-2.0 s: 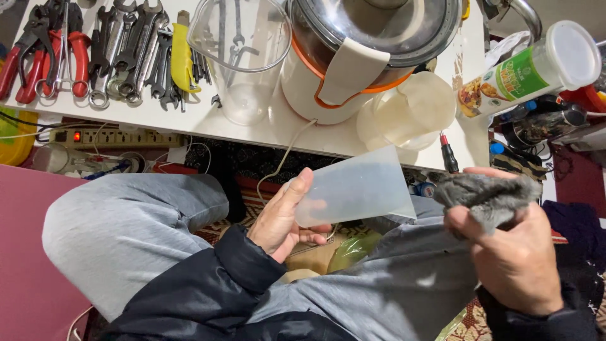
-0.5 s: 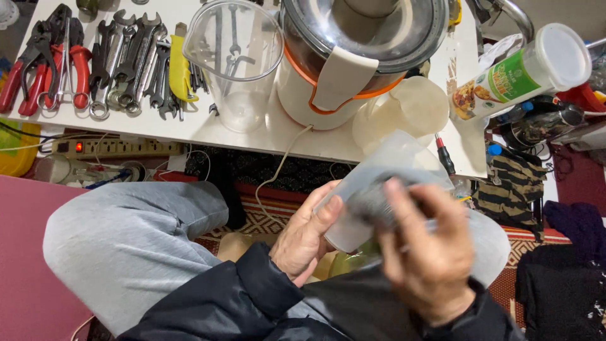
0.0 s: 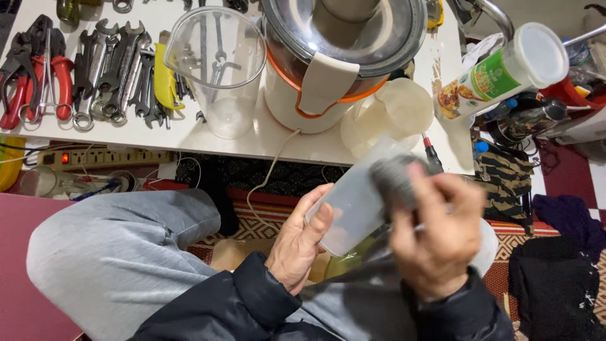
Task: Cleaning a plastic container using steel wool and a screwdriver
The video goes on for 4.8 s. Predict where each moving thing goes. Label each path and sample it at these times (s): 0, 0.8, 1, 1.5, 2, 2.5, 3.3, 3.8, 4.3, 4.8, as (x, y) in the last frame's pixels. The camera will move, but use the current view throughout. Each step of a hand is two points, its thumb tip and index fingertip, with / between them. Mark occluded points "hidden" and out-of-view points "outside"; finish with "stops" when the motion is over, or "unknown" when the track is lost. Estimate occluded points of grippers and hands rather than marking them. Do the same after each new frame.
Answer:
translucent plastic container with spout: (362, 199) (373, 202) (379, 195) (376, 197) (378, 217) (373, 199) (369, 216) (380, 219) (374, 220) (380, 229)
gray steel wool wad: (398, 182) (424, 188) (361, 230) (356, 228) (448, 190) (364, 213) (398, 189) (432, 174) (406, 195) (454, 172)
left hand: (325, 209)/(335, 189) (330, 204)/(362, 201) (333, 204)/(360, 192) (333, 211)/(351, 187) (329, 215)/(361, 201) (326, 199)/(361, 200) (332, 208)/(351, 187) (368, 250)/(368, 193) (387, 264)/(374, 181) (385, 254)/(380, 193)
right hand: (395, 196)/(408, 168) (407, 219)/(421, 179) (374, 255)/(368, 216) (366, 246)/(362, 214) (442, 208)/(455, 171) (370, 250)/(365, 206) (389, 222)/(391, 187) (431, 188)/(438, 156) (405, 220)/(402, 183) (445, 189)/(463, 155)

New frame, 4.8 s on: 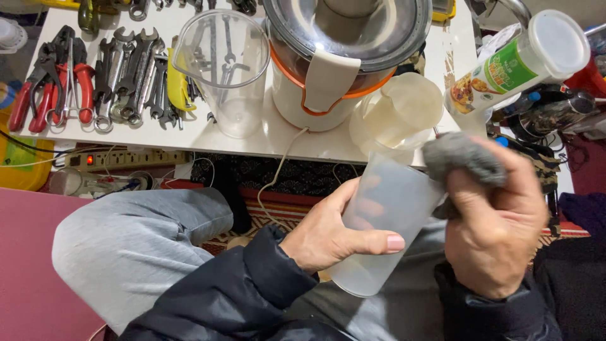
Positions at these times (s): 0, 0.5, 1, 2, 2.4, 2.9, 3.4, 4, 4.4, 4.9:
translucent plastic container with spout: (386, 222) (326, 166) (312, 155) (315, 164) (319, 176) (321, 169) (332, 184) (333, 178) (343, 195) (330, 187)
gray steel wool wad: (462, 161) (361, 226) (351, 224) (373, 225) (384, 221) (368, 216) (371, 174) (367, 212) (389, 180) (355, 235)
left hand: (390, 245)/(387, 186) (349, 203)/(317, 149) (337, 195)/(300, 138) (326, 195)/(297, 131) (325, 212)/(308, 137) (325, 206)/(299, 137) (329, 221)/(312, 141) (340, 228)/(316, 140) (321, 204)/(324, 141) (319, 196)/(319, 148)
right hand: (453, 180)/(471, 143) (360, 253)/(377, 224) (342, 263)/(361, 207) (357, 243)/(384, 204) (392, 210)/(368, 186) (352, 235)/(379, 185) (357, 177)/(360, 136) (344, 233)/(383, 165) (380, 185)/(380, 131) (343, 258)/(376, 181)

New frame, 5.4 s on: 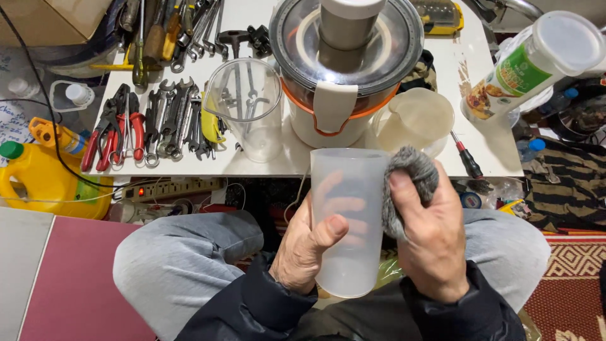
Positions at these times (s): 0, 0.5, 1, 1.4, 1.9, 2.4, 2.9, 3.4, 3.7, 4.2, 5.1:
translucent plastic container with spout: (348, 222) (347, 224) (349, 230) (338, 198) (308, 171) (312, 162) (305, 145) (307, 151) (308, 153) (292, 152) (283, 160)
gray steel wool wad: (410, 185) (397, 204) (415, 196) (397, 212) (399, 231) (397, 237) (399, 225) (402, 226) (367, 257) (389, 219) (376, 238)
left hand: (342, 224)/(347, 179) (325, 209)/(349, 184) (324, 201)/(366, 204) (334, 204)/(344, 156) (338, 214)/(300, 140) (299, 185)/(327, 137) (300, 177)/(302, 109) (304, 178)/(302, 118) (298, 177)/(305, 123) (291, 185)/(277, 127) (322, 204)/(254, 130)
right hand: (395, 178)/(387, 166) (386, 205)/(378, 171) (413, 180)/(383, 174) (383, 211)/(367, 172) (387, 239)/(364, 194) (364, 249)/(367, 207) (388, 254)/(402, 206) (383, 238)/(397, 204) (360, 266)/(370, 239) (375, 236)/(389, 205) (369, 261)/(389, 234)

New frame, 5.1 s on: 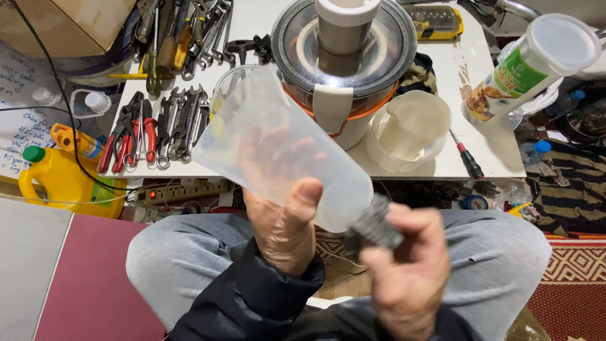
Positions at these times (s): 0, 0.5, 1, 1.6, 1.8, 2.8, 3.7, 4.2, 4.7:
translucent plastic container with spout: (284, 152) (287, 157) (307, 160) (323, 157) (317, 158) (314, 168) (284, 160) (279, 166) (293, 185)
gray steel wool wad: (373, 227) (374, 237) (369, 251) (374, 258) (388, 250) (401, 244) (366, 225) (348, 252) (402, 209)
left hand: (318, 189)/(259, 127) (288, 196)/(267, 123) (296, 188)/(291, 130) (332, 181)/(317, 132) (335, 186)/(303, 130) (332, 224)/(296, 131) (274, 183)/(297, 141) (262, 201)/(288, 138) (299, 243)/(271, 142)
right hand: (367, 249)/(385, 223) (381, 235)/(362, 203) (374, 260)/(365, 189) (351, 265)/(398, 202) (360, 255)/(403, 208) (403, 207)/(378, 203) (352, 230)/(368, 211) (348, 229)/(337, 215) (420, 192)/(397, 175)

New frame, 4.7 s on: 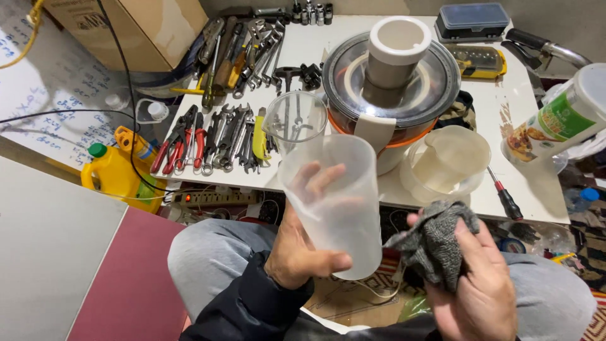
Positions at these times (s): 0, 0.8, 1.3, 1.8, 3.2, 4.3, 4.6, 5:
translucent plastic container with spout: (335, 206) (381, 243) (392, 269) (389, 263) (391, 254) (382, 235) (385, 235) (390, 251)
gray steel wool wad: (437, 242) (451, 216) (450, 241) (460, 237) (483, 236) (500, 203) (474, 211) (405, 252)
left hand: (336, 262)/(319, 163) (364, 300)/(358, 201) (360, 295)/(383, 224) (364, 270)/(354, 227) (347, 238)/(357, 224) (326, 222)/(357, 230) (329, 217)/(356, 228) (332, 212)/(359, 229)
right hand: (457, 227)/(434, 207) (467, 205)/(435, 188) (447, 266)/(419, 228) (438, 274)/(430, 231) (475, 264)/(454, 229) (496, 201)/(492, 184) (474, 235)/(474, 184) (456, 278)/(422, 240)

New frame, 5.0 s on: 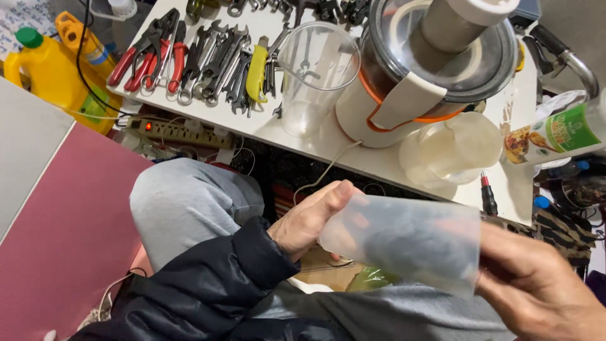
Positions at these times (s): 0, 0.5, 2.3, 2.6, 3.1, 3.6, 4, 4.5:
translucent plastic container with spout: (402, 242) (374, 217) (354, 245) (362, 254) (366, 256) (357, 255) (363, 249) (366, 254)
gray steel wool wad: (409, 242) (351, 219) (351, 231) (358, 233) (349, 231) (370, 241) (365, 231) (359, 233)
red and black screwdriver: (486, 187) (486, 187) (422, 296) (408, 271) (418, 290) (390, 287) (403, 270) (389, 287)
left hand: (345, 186)/(364, 208) (321, 187)/(345, 200) (317, 193)/(346, 191) (320, 201)/(347, 196) (323, 198)/(351, 196) (322, 194)/(352, 202) stops
right hand: (460, 277)/(433, 233) (552, 203)/(541, 182) outside/(449, 306) (405, 293)/(411, 277) (424, 320)/(433, 292) (392, 321)/(394, 308) (392, 283)/(401, 285) (377, 302)/(393, 302)

